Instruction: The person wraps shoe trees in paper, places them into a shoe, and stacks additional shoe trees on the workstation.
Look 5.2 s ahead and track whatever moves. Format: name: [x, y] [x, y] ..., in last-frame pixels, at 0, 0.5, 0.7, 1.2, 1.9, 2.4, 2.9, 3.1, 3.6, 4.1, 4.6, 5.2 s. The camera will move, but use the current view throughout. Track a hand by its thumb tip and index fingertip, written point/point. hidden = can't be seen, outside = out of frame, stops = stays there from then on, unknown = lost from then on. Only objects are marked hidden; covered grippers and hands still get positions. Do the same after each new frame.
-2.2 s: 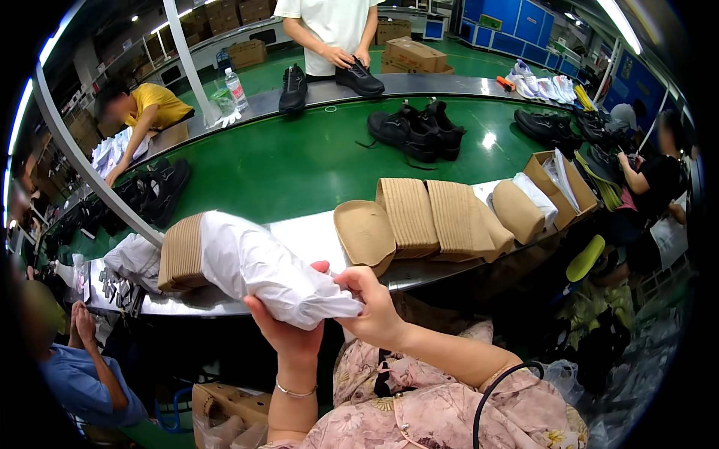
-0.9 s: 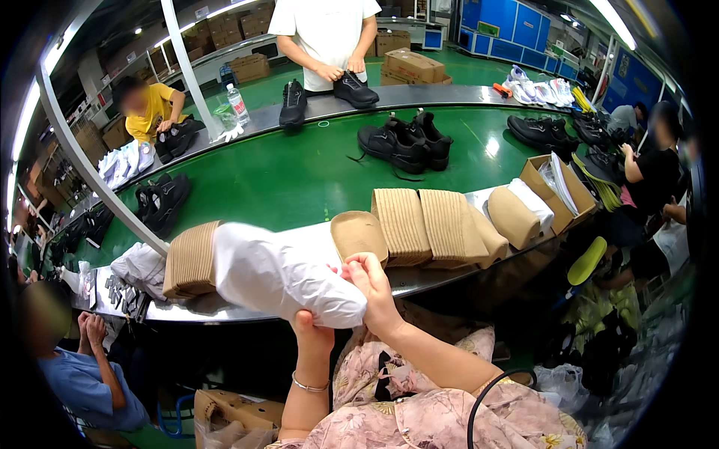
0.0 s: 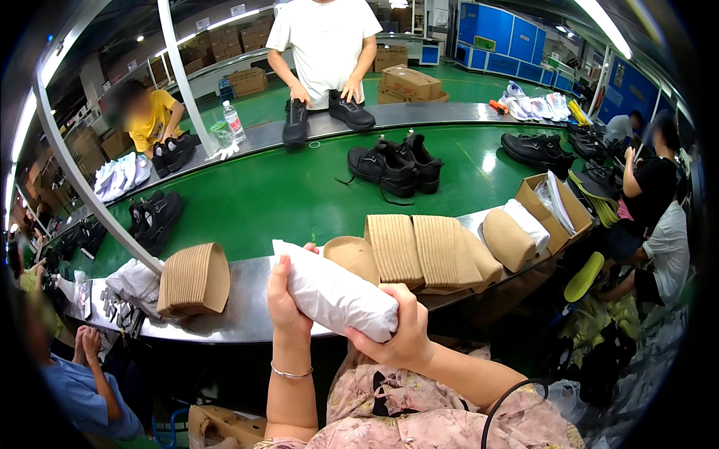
paper-wrapped shoe tree: [335, 292] [376, 190] [414, 136] [385, 162] [378, 184] [374, 175] [370, 164] [361, 166] stops
brown cardboard shoe tree: [352, 258] [352, 258] [352, 258] [352, 258] [352, 258] [352, 258] [352, 258] [352, 258] [352, 258] [312, 275] [480, 208] [508, 237]
black sneaker: [381, 169] [381, 169] [381, 169] [371, 177] [365, 173] [361, 177] [360, 176] [364, 177] [356, 176] stops
left hand: [278, 254]/[306, 251] [331, 157]/[344, 165] [357, 134]/[368, 152] [370, 178]/[362, 163] [373, 169]/[374, 168] [373, 173]/[371, 172] [365, 166]/[360, 165] [362, 172]/[348, 163] [328, 224]/[314, 205] [316, 265]/[325, 249] [377, 204]/[372, 188] [364, 239]/[372, 244]
right hand: [349, 331]/[384, 289] [384, 200]/[405, 184] [425, 145]/[439, 133] [398, 179]/[397, 160] [372, 194]/[384, 184] [375, 195]/[378, 189] [378, 167]/[383, 153] [417, 159]/[416, 153] [391, 262]/[385, 235] [363, 288]/[378, 247] [513, 243]/[506, 218] [446, 239]/[448, 220]

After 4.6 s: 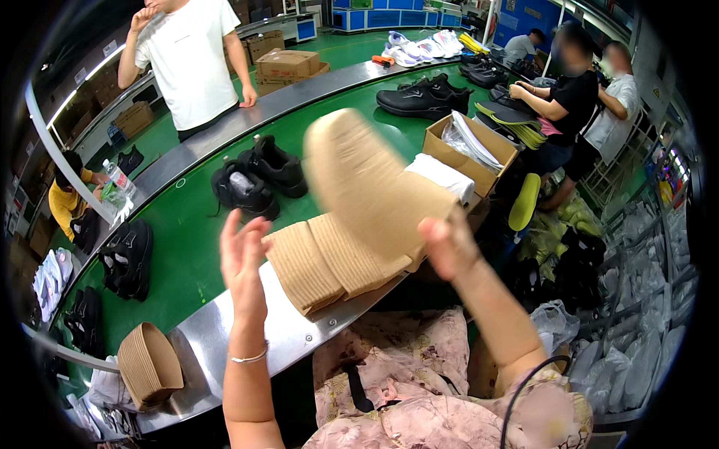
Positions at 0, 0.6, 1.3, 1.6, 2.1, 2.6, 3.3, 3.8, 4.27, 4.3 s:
brown cardboard shoe tree: [376, 189] [426, 198] stops
brown cardboard shoe tree: hidden [278, 278] [222, 290] [333, 302] [460, 329] [455, 329] [467, 241] [430, 230] [309, 231] [306, 235]
white wrapping paper sheet: hidden hidden hidden [560, 337] [534, 361] [527, 362] [560, 287] [474, 309] [320, 313] [317, 315]
left hand: [252, 233]/[245, 213] [267, 264]/[278, 263] [201, 301]/[214, 297] [278, 321]/[287, 291] [449, 309]/[450, 319] [448, 311]/[451, 315] [454, 256]/[457, 259] [416, 263]/[415, 249] [304, 243]/[325, 221] [301, 243]/[322, 221]
right hand: [428, 225]/[412, 191] [349, 238]/[343, 214] [287, 262]/[279, 241] [352, 325]/[355, 249] [532, 341]/[534, 341] [522, 354]/[529, 357] [484, 340]/[466, 338] [428, 260]/[433, 228] [307, 227]/[291, 179] [305, 222]/[290, 176]

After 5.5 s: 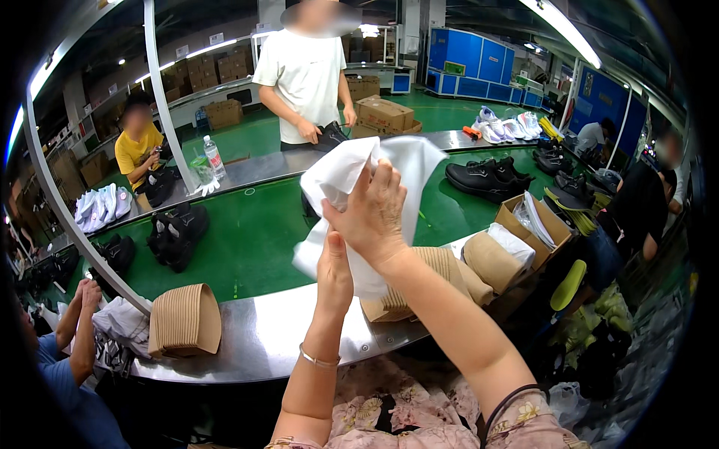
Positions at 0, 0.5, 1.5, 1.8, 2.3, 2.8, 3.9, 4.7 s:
brown cardboard shoe tree: [348, 202] [344, 245] [320, 243] [313, 250] [313, 244] [314, 253] [323, 259] [323, 267]
white wrapping paper sheet: [362, 202] [349, 248] [329, 246] [325, 252] [329, 246] [324, 255] [341, 261] [336, 268]
left hand: [330, 236]/[344, 218] [306, 242]/[334, 228] [320, 241]/[326, 234] [293, 238]/[314, 230] [310, 238]/[313, 229] [290, 250]/[317, 234] [291, 268]/[323, 238] [327, 287]/[337, 255]
right hand: [330, 202]/[365, 156] [372, 217]/[355, 227] [347, 298]/[376, 237] [379, 273]/[374, 250] [353, 284]/[370, 209] [357, 270]/[359, 252] [360, 260]/[360, 241] [382, 260]/[361, 266]

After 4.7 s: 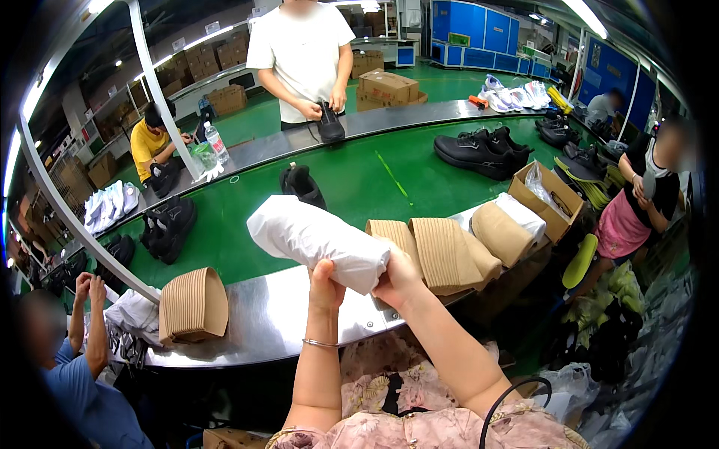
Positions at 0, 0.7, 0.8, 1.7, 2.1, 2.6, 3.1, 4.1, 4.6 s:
brown cardboard shoe tree: [320, 244] [366, 235] [367, 250] [299, 205] [298, 182] [294, 189] hidden hidden [336, 178]
white wrapping paper sheet: [320, 244] [366, 235] [367, 250] [299, 205] [298, 182] [294, 189] hidden hidden [336, 178]
black sneaker: [302, 185] [302, 185] [302, 185] [302, 185] [252, 181] [265, 183] [291, 189] [311, 196] [311, 196]
left hand: [323, 264]/[335, 230] [369, 258]/[353, 236] [344, 236]/[333, 221] [266, 197]/[283, 196] [292, 182]/[285, 176] [293, 179]/[291, 179] [290, 180]/[288, 178] [318, 169]/[307, 158] [492, 209]/[474, 204]
right hand: [381, 234]/[361, 240] [395, 267]/[413, 238] [394, 279]/[404, 253] [303, 214]/[325, 193] [312, 188]/[324, 171] [302, 204]/[309, 188] [296, 201]/[300, 196] [530, 190]/[538, 184] [524, 240]/[530, 239]

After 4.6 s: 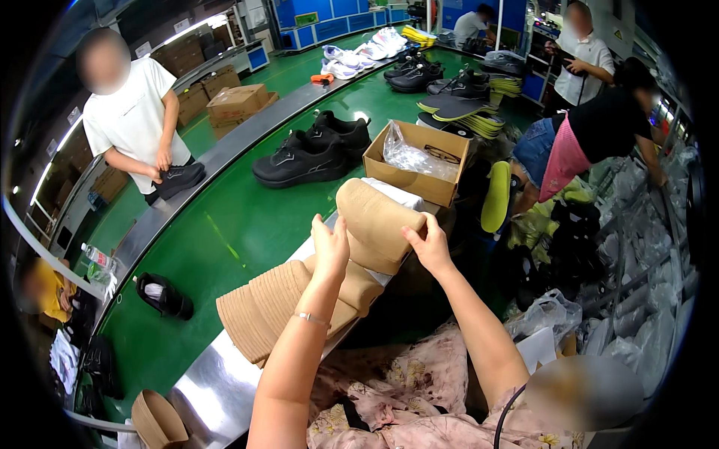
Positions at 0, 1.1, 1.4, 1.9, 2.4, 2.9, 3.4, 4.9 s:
brown cardboard shoe tree: [379, 223] [377, 194] [395, 203] [388, 201] [384, 210] [377, 240] stops
brown cardboard shoe tree: [358, 286] [358, 286] [358, 286] [358, 286] [358, 286] [358, 286] [346, 277] [431, 339]
white wrapping paper sheet: hidden hidden hidden hidden hidden hidden [512, 370] [528, 365]
left hand: [344, 218]/[327, 216] [329, 196]/[341, 194] [349, 204]/[363, 202] [346, 192]/[354, 194] [320, 224]/[320, 225] [335, 305]/[312, 289] [304, 299]/[274, 280] [419, 332]/[419, 333]
right hand: [404, 230]/[415, 220] [408, 214]/[424, 195] [428, 216]/[438, 205] [408, 211]/[428, 191] [397, 218]/[429, 198] [360, 306]/[375, 265] [367, 319]/[393, 287] [527, 354]/[534, 352]

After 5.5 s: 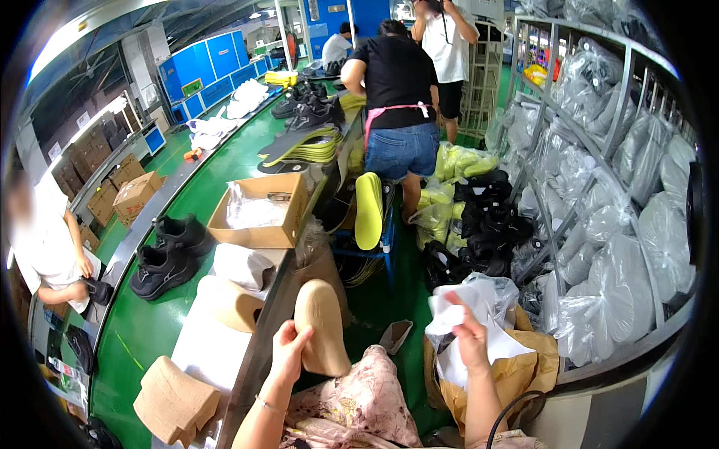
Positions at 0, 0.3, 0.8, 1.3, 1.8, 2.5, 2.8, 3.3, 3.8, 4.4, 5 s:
brown cardboard shoe tree: [321, 327] [268, 317] [227, 361] [212, 369] [212, 369] [208, 373] [202, 372] [235, 387] [252, 363] [216, 377] [208, 374]
white wrapping paper sheet: [458, 309] [336, 376] [274, 413] [263, 393] [265, 403] [272, 419] [283, 377] [297, 390] [305, 378] [252, 382] [243, 382]
left hand: [310, 328]/[308, 327] [289, 313]/[287, 310] [265, 353]/[271, 352] [260, 363]/[267, 365] [275, 378]/[276, 369] [256, 378]/[260, 369] [270, 367]/[248, 352] [250, 356]/[246, 353] [276, 389]/[275, 377] [248, 373]/[254, 351] [217, 372]/[253, 339]
right hand: [454, 328]/[446, 316] [329, 397]/[318, 392] [276, 358]/[281, 333] [264, 357]/[269, 331] [264, 385]/[260, 345] [266, 383]/[264, 343] [275, 353]/[254, 311] [275, 365]/[245, 323] [293, 356]/[282, 296] [260, 345]/[273, 311] [279, 338]/[269, 340]

